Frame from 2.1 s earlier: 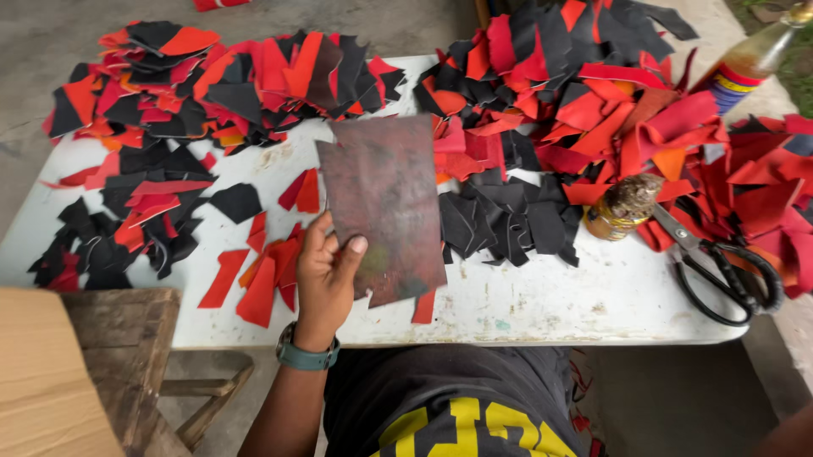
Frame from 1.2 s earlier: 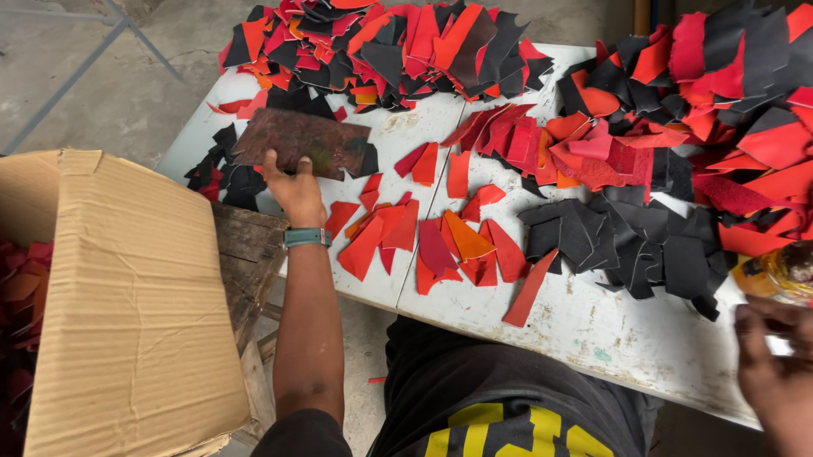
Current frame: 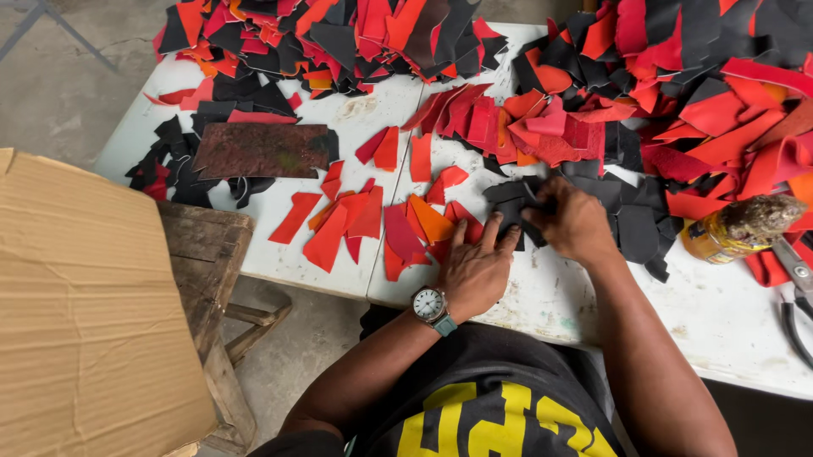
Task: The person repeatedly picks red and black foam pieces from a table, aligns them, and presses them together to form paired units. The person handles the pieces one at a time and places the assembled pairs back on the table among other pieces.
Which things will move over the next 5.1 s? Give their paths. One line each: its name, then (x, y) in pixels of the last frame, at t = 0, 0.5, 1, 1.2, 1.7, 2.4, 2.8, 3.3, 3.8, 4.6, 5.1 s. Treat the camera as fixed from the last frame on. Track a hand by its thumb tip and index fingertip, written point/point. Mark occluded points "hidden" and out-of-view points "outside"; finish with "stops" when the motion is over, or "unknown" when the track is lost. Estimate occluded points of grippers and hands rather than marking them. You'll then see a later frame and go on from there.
wide tapered black foam piece: (536, 193) (549, 180) (551, 176) (577, 184) (534, 219) (579, 215) (582, 217) (577, 224) (555, 228) (564, 226) (566, 227)
small red wedge foam piece: (387, 150) (387, 150) (387, 150) (387, 150) (387, 150) (387, 150) (387, 150) (387, 150) (383, 155) (369, 144) (356, 148)
left hand: (502, 260)/(514, 227) (517, 260)/(516, 230) (530, 248)/(518, 208) (527, 254)/(522, 217) (474, 235)/(474, 213) (548, 203)/(538, 179) (522, 197)/(523, 177) (396, 154)/(384, 143) (383, 145)/(376, 142) (386, 153)/(380, 135) (387, 200)/(384, 190)
right hand: (529, 215)/(546, 194) (552, 190)/(555, 178) (561, 183)/(552, 172) (580, 192)/(580, 187) (541, 242)/(543, 221) (580, 230)/(588, 218) (584, 233)/(590, 217) (578, 239)/(578, 221) (560, 244)/(563, 227) (565, 242)/(569, 224) (565, 242)/(568, 222)

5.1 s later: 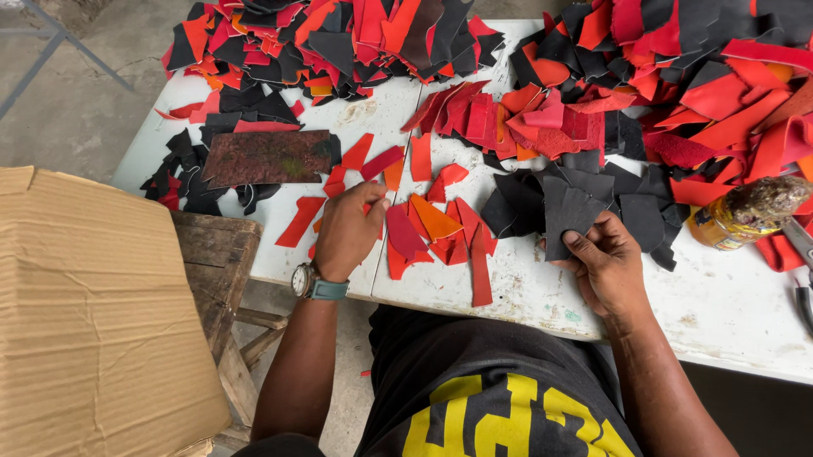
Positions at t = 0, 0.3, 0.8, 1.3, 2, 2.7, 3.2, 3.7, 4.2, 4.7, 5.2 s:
wide tapered black foam piece: (570, 220) (572, 218) (573, 215) (571, 215) (572, 212) (530, 239) (521, 238) (520, 238) (525, 232) (535, 222) (534, 216)
red trapezoid foam piece: (330, 244) (330, 244) (330, 244) (334, 238) (353, 239) (475, 238) (484, 238) (481, 238) (490, 231) (501, 218) (500, 220)
left hand: (389, 201)/(386, 191) (400, 215)/(395, 203) (300, 226)/(301, 219) (340, 237)/(324, 222) (355, 237)/(358, 230) (472, 247)/(478, 230) (470, 241)/(483, 224) (466, 243)/(482, 221) (491, 263)/(491, 224) (501, 260)/(495, 218) (503, 262)/(496, 220)
right hand: (570, 234)/(572, 215) (570, 234)/(575, 216) (572, 234)/(579, 215) (572, 234)/(581, 221) (574, 233)/(581, 217) (543, 254)/(551, 247) (533, 254)/(536, 240) (532, 253)/(535, 239) (526, 258)/(532, 233) (520, 267)/(530, 217) (522, 264)/(534, 221)

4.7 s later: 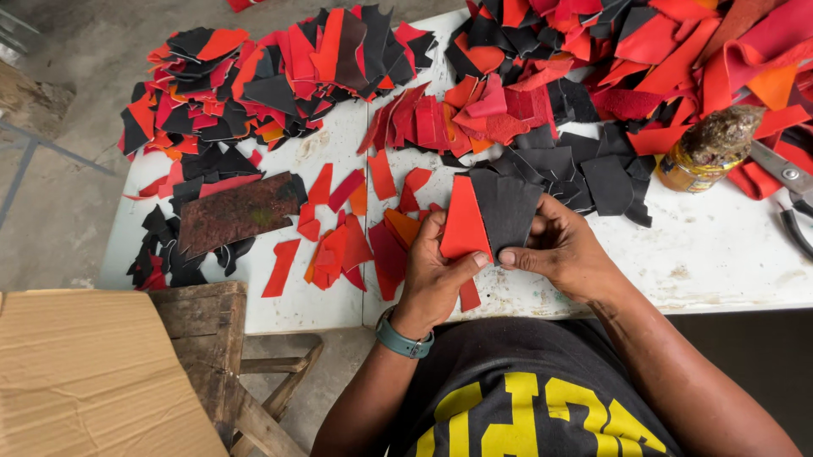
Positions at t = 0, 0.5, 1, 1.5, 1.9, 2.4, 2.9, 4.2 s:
wide tapered black foam piece: (506, 211) (504, 205) (499, 210) (525, 210) (518, 212) (519, 227) (522, 229) (512, 254)
red trapezoid foam piece: (464, 220) (464, 222) (460, 228) (468, 222) (471, 222) (478, 245) (478, 243) (471, 257)
left hand: (483, 256)/(467, 217) (484, 258)/(468, 218) (486, 258)/(465, 225) (481, 239)/(476, 223) (485, 242)/(476, 214) (485, 234)/(485, 224) (487, 234)/(486, 208) (477, 221)/(487, 216)
right hand: (503, 259)/(500, 207) (504, 255)/(505, 209) (498, 257)/(502, 220) (507, 242)/(500, 222) (504, 245)/(501, 227) (513, 238)/(512, 223) (510, 234)/(520, 231) (512, 229)/(510, 220)

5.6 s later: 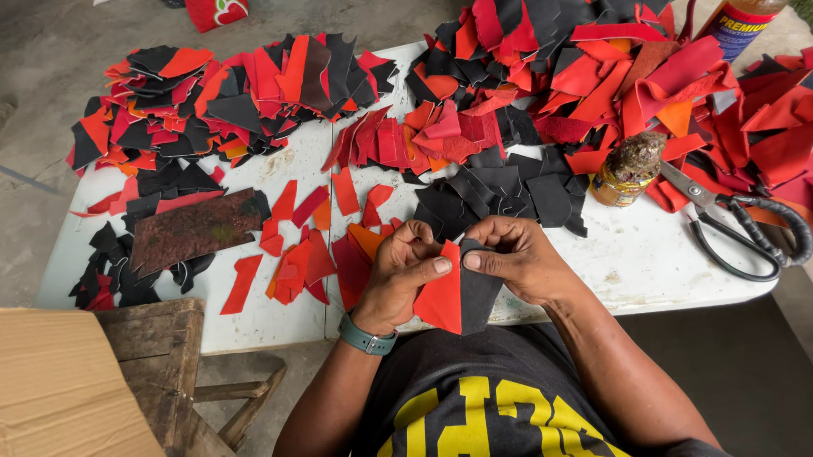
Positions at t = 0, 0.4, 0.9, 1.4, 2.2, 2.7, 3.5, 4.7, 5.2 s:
wide tapered black foam piece: (479, 289) (482, 271) (477, 284) (487, 237) (485, 181) (231, 76) stops
red trapezoid foam piece: (440, 292) (446, 276) (450, 281) (459, 256) (440, 200) (212, 87) stops
triangular black foam piece: hidden hidden hidden hidden hidden hidden (231, 133) (419, 226) (450, 248)
left hand: (444, 263)/(431, 238) (449, 248)/(450, 230) (456, 242)/(460, 238) (474, 258)/(475, 251) (455, 215)/(451, 206) (206, 87)/(208, 98) (252, 131)/(242, 126) (399, 244)/(399, 231) (443, 267)/(446, 253)
right hand: (469, 259)/(464, 246) (467, 238)/(462, 233) (468, 230)/(474, 233) (477, 235)/(492, 224) (498, 210)/(526, 166) (545, 226)/(550, 202) (551, 244)/(550, 230) (485, 271)/(489, 221) (481, 262)/(482, 252)

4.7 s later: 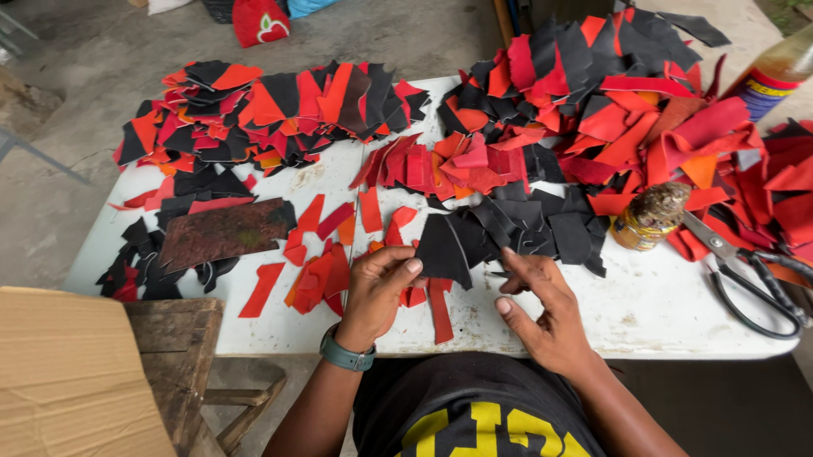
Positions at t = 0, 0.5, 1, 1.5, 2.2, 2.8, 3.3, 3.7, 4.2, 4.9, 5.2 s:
triangular black foam piece: (442, 250) (471, 274) (277, 244) (199, 271) stops
rectangular black foam piece: hidden hidden hidden hidden (491, 220) (551, 234) (505, 265) (510, 273) (511, 269) stops
long narrow red foam strip: (440, 310) (440, 310) (440, 310) (440, 310) (440, 310) (440, 310) (440, 310) (440, 310) (440, 310) (433, 298) (421, 310)
left hand: (417, 265)/(419, 253) (460, 293)/(463, 279) (305, 251)/(298, 251) (292, 265)/(286, 256) (453, 325)/(450, 312) (473, 276)/(486, 265) (504, 280)/(499, 261) (331, 262)/(325, 242) (319, 291)/(315, 287) (444, 316)/(436, 304) (443, 304)/(447, 286)
right hand: (501, 301)/(509, 252) (496, 291)/(498, 281) (540, 271)/(536, 279) (571, 255)/(560, 269) (454, 277)/(466, 249) (540, 252)/(542, 239) (518, 272)/(517, 259) (514, 270)/(514, 262) (516, 279)/(510, 248) (520, 276)/(516, 247) (508, 278)/(511, 260)

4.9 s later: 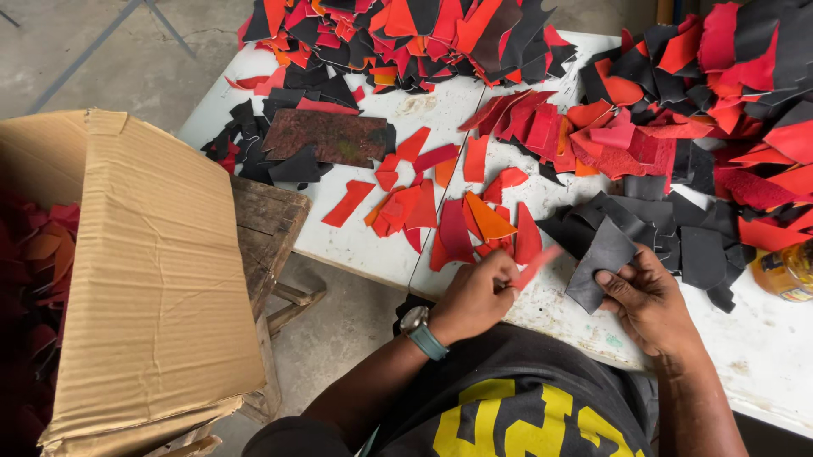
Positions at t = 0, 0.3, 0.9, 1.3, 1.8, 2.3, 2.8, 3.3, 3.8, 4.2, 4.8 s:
rectangular black foam piece: (600, 264) (593, 265) (561, 270) (561, 272) (561, 271) (572, 268) (586, 265) (601, 251) (592, 253) (593, 264) (590, 273)
long narrow red foam strip: (533, 269) (514, 277) (540, 258) (539, 256) (540, 257) (553, 257) (576, 249) (597, 238) (593, 238) (599, 253) (594, 256)
left hand: (514, 290)/(510, 275) (517, 278)/(527, 261) (526, 283)/(544, 244) (528, 286)/(542, 251) (529, 288)/(544, 247) (534, 294)/(552, 243) (546, 286)/(564, 233) (561, 258)/(572, 236) (562, 257)/(569, 224) (564, 254)/(572, 236) (563, 258)/(568, 237)
right hand: (605, 278)/(612, 247) (592, 276)/(602, 258) (566, 276)/(562, 248) (566, 277)/(563, 250) (565, 275)/(561, 247) (554, 300)/(568, 248) (555, 294)/(576, 243) (594, 266)/(596, 254) (578, 262)/(589, 258) (587, 266)/(590, 250) (581, 264)/(594, 261)

